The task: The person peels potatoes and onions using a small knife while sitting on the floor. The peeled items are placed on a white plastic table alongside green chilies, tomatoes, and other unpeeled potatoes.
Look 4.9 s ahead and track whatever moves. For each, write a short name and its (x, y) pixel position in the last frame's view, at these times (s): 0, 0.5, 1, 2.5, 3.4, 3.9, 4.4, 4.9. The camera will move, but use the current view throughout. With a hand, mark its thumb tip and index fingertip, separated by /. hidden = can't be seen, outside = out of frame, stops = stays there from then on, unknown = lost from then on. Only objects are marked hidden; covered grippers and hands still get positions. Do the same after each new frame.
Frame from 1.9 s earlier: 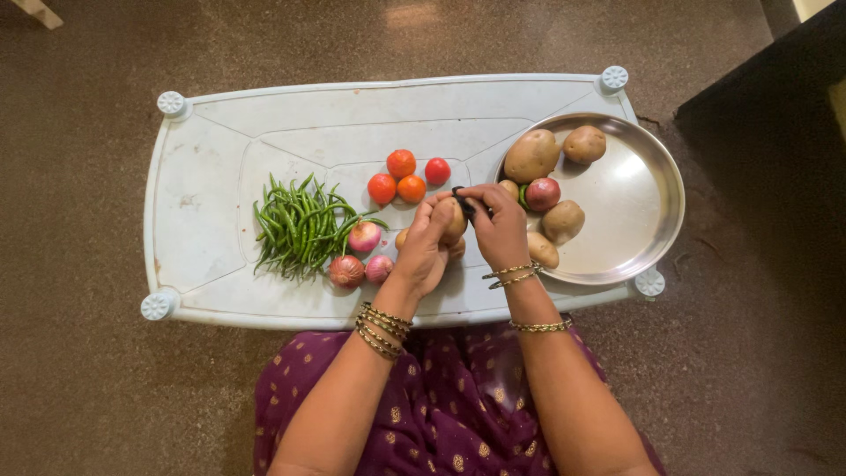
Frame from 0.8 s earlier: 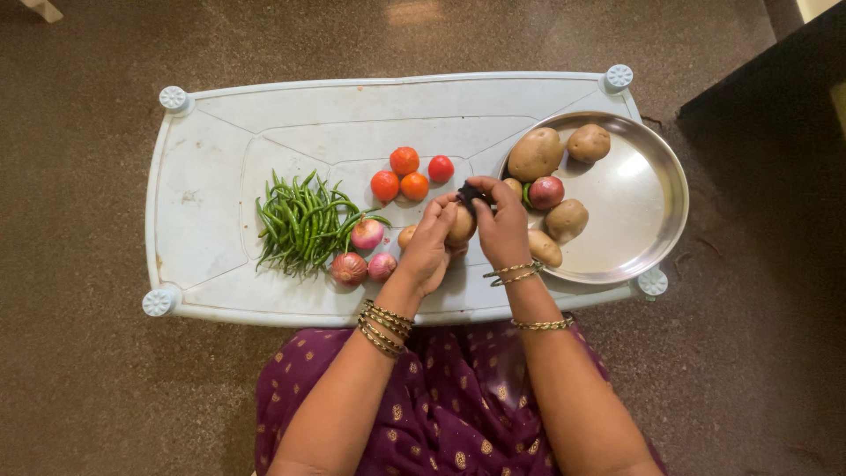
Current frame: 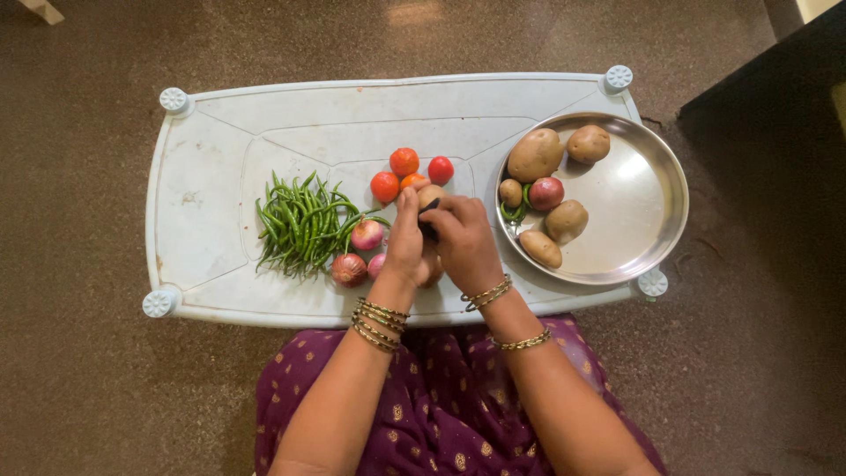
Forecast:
brown potato: (430, 202) (462, 219) (424, 202) (424, 201) (461, 219) (424, 201) (440, 211) (458, 216)
small black peeling tool: (428, 213) (476, 198) (431, 217) (430, 217) (473, 198) (429, 218) (451, 209) (471, 196)
left hand: (405, 190)/(427, 181) (459, 208)/(459, 197) (407, 189)/(424, 185) (393, 186)/(426, 182) (459, 208)/(464, 196) (406, 189)/(419, 188) (431, 197)/(442, 192) (454, 204)/(456, 195)
right hand: (431, 230)/(424, 217) (482, 200)/(470, 188) (441, 228)/(434, 221) (440, 232)/(432, 229) (479, 196)/(471, 187) (439, 232)/(431, 220) (456, 209)/(452, 201) (479, 195)/(473, 185)

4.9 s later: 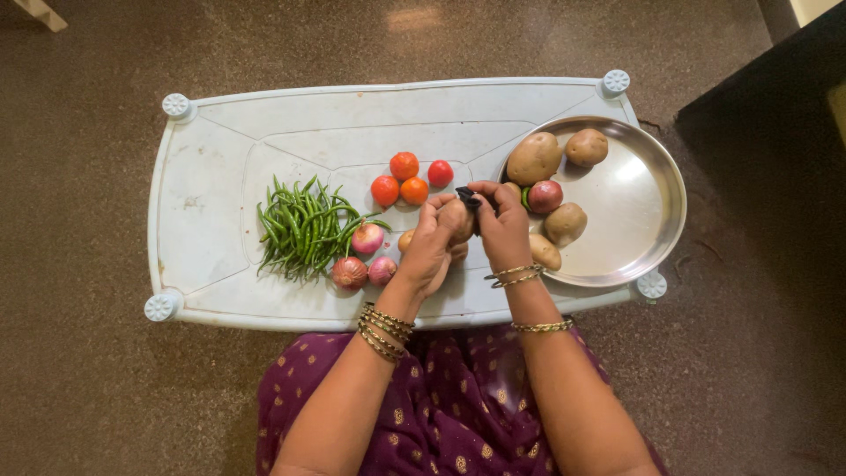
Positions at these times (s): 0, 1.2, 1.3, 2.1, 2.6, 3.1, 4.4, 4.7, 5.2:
brown potato: (455, 219) (458, 223) (459, 223) (426, 204) (457, 222) (434, 208) (435, 215) (427, 207) (458, 224)
small black peeling tool: (468, 200) (470, 202) (472, 198) (427, 227) (472, 205) (433, 218) (448, 215) (430, 231) (472, 207)
left hand: (451, 208)/(453, 199) (448, 207)/(461, 202) (444, 207)/(460, 201) (405, 194)/(422, 189) (451, 211)/(457, 202) (412, 197)/(439, 191) (422, 198)/(437, 202) (407, 195)/(425, 195) (457, 214)/(456, 205)
right hand: (475, 199)/(470, 189) (478, 198)/(467, 194) (478, 199)/(468, 192) (435, 236)/(432, 226) (473, 201)/(467, 198) (437, 233)/(431, 224) (456, 216)/(449, 197) (438, 237)/(427, 228) (478, 206)/(467, 195)

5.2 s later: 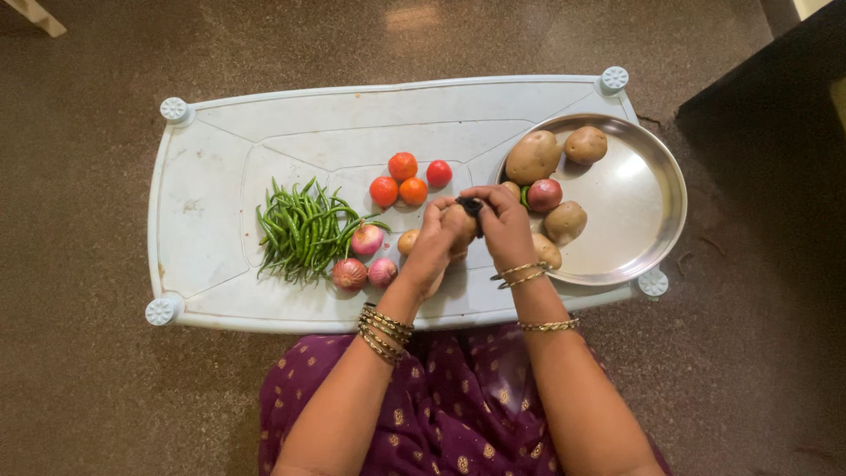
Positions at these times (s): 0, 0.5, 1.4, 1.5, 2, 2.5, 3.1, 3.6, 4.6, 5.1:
brown potato: (457, 223) (437, 217) (442, 218) (454, 221) (455, 222) (428, 207) (458, 221) (432, 208) (457, 221) (430, 204)
small black peeling tool: (471, 206) (448, 210) (452, 208) (462, 202) (467, 203) (434, 230) (471, 208) (438, 223) (471, 208) (431, 221)
left hand: (456, 213)/(455, 204) (428, 202)/(433, 195) (434, 201)/(444, 195) (450, 208)/(455, 198) (442, 205)/(453, 201) (406, 196)/(420, 191) (457, 212)/(456, 200) (415, 197)/(425, 193) (453, 213)/(456, 198) (408, 196)/(423, 187)
right hand: (477, 205)/(466, 194) (453, 213)/(450, 205) (462, 210)/(454, 202) (474, 204)/(465, 196) (472, 205)/(463, 191) (440, 235)/(432, 230) (477, 205)/(468, 198) (448, 228)/(442, 218) (474, 203)/(467, 196) (436, 236)/(433, 230)

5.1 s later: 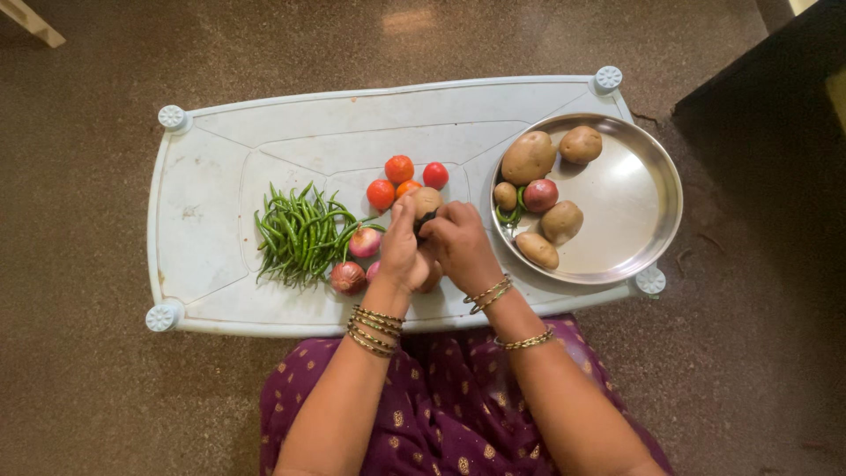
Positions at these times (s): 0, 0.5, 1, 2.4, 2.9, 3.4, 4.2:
brown potato: (424, 205) (439, 215) (446, 218) (436, 216) (426, 207) (459, 228) (422, 208)
small black peeling tool: (426, 222) (451, 210) (461, 205) (449, 215) (427, 222) (469, 203) (432, 224)
left hand: (403, 197)/(417, 189) (436, 205)/(439, 195) (431, 204)/(444, 193) (427, 201)/(433, 196) (413, 197)/(415, 194) (461, 227)/(452, 208) (410, 197)/(421, 193)
right hand: (430, 237)/(427, 230) (456, 209)/(455, 202) (466, 203)/(462, 191) (455, 214)/(451, 205) (437, 227)/(430, 218) (479, 205)/(469, 194) (442, 224)/(437, 213)

